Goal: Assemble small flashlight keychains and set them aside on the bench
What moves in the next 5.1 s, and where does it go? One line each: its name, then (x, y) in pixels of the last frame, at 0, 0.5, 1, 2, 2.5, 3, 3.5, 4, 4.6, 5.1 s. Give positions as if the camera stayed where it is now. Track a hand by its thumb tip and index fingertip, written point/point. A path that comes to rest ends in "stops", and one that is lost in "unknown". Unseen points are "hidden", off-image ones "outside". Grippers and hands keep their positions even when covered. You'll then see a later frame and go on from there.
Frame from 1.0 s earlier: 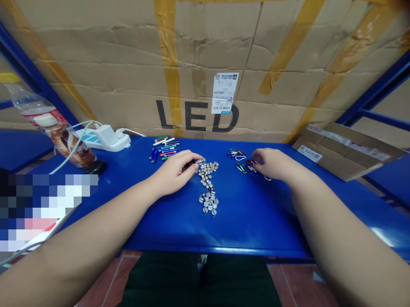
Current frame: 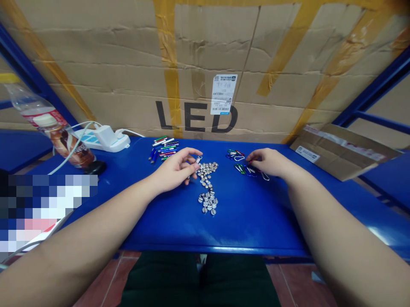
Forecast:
black flashlight body: (197, 161) (198, 163) (198, 167) (201, 166) (205, 169) (258, 155) (267, 158) hidden hidden hidden
dark carabiner clip with end cap: hidden (249, 164) (235, 158) (209, 160) (215, 165) (267, 142) (268, 145) hidden hidden hidden
left hand: (200, 166)/(202, 156) (201, 169)/(203, 158) (203, 169)/(208, 159) (208, 165)/(208, 163) (206, 171)/(209, 167) (203, 174)/(206, 168) (203, 176)/(205, 172) (203, 176)/(206, 173) (203, 176)/(205, 173) (188, 156)/(189, 156)
right hand: (253, 163)/(246, 162) (251, 168)/(249, 164) (231, 155)/(238, 149) (207, 169)/(216, 162) (220, 167)/(215, 165) (268, 138)/(268, 134) (270, 140)/(266, 138) (261, 154)/(258, 151) (265, 161)/(264, 157) (255, 164)/(256, 162)

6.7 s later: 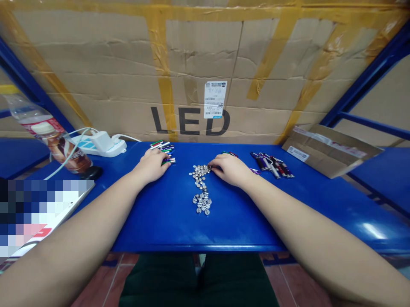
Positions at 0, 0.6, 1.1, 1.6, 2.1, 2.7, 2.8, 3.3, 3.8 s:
purple flashlight body: hidden (164, 156) (190, 174) (195, 178) (188, 172) (189, 172) (190, 171) (198, 176) (198, 176)
silver button battery: (209, 168) (213, 166) (206, 169) (200, 179) hidden hidden hidden hidden hidden
left hand: (169, 161)/(169, 158) (171, 158)/(170, 159) (198, 183)/(194, 167) (201, 186)/(194, 176) (194, 176)/(194, 172) (194, 175)/(193, 171) (194, 174)/(193, 170) (197, 173)/(202, 175) (196, 170)/(202, 173)
right hand: (213, 167)/(209, 167) (215, 165)/(214, 165) (208, 169)/(209, 170) (201, 180)/(201, 181) (207, 171)/(203, 170) (203, 170)/(201, 172) (202, 172)/(199, 172) (203, 176)/(197, 175) (199, 180)/(200, 180)

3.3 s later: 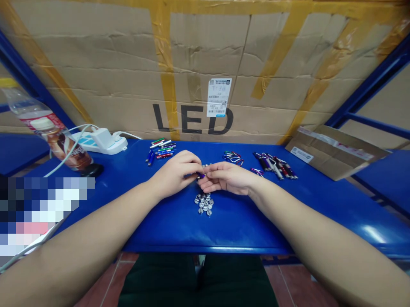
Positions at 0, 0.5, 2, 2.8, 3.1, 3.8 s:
purple flashlight body: (200, 176) (200, 176) (200, 169) (198, 169) stops
left hand: (199, 173)/(204, 175) (198, 170)/(204, 172) (202, 171)/(204, 167) stops
right hand: (205, 176)/(198, 174) (201, 180)/(202, 179) (204, 171)/(209, 169) stops

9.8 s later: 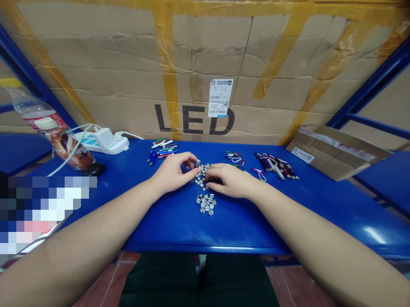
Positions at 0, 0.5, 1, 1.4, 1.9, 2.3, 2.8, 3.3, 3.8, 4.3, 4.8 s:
purple flashlight body: (195, 164) (196, 164) (196, 164) (196, 164) (196, 163) (194, 158) (188, 156) (171, 141) (187, 165) (192, 169) (197, 173)
silver button battery: hidden hidden hidden hidden hidden hidden hidden hidden hidden (215, 175) (205, 175)
left hand: (200, 170)/(198, 165) (201, 170)/(198, 166) (200, 170)/(198, 166) (201, 170)/(198, 166) (200, 169)/(199, 163) (196, 163)/(201, 157) (191, 159)/(195, 155) (173, 145)/(174, 139) (194, 168)/(196, 164) (199, 174)/(200, 169) (203, 180)/(205, 174)
right hand: (208, 184)/(206, 184) (207, 184)/(205, 184) (207, 184)/(206, 184) (208, 183)/(206, 184) (208, 184)/(206, 184) (213, 182)/(207, 183) (221, 183)/(215, 184) (226, 167)/(225, 169) (225, 178)/(221, 179) (218, 176)/(216, 177) (207, 176)/(208, 178)

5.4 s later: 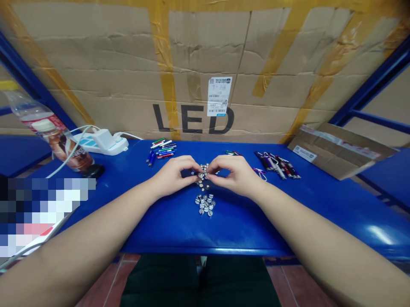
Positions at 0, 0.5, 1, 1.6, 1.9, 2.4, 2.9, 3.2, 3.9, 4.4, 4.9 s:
left hand: (201, 177)/(203, 175) (198, 172)/(205, 172) (197, 171)/(205, 171) (198, 170)/(204, 169) (197, 169)/(202, 168) (202, 174)/(201, 169) (202, 175)/(203, 172) (201, 176)/(202, 174) (197, 172)/(203, 166) (196, 171)/(200, 169) (195, 171)/(199, 169)
right hand: (208, 176)/(208, 177) (206, 175)/(203, 171) (202, 178)/(202, 172) (203, 178)/(204, 171) (205, 175)/(204, 170) (205, 173)/(209, 169) (206, 173)/(206, 175) (205, 175)/(205, 178) (218, 177)/(214, 178) (214, 185)/(209, 186) (228, 204)/(220, 202)

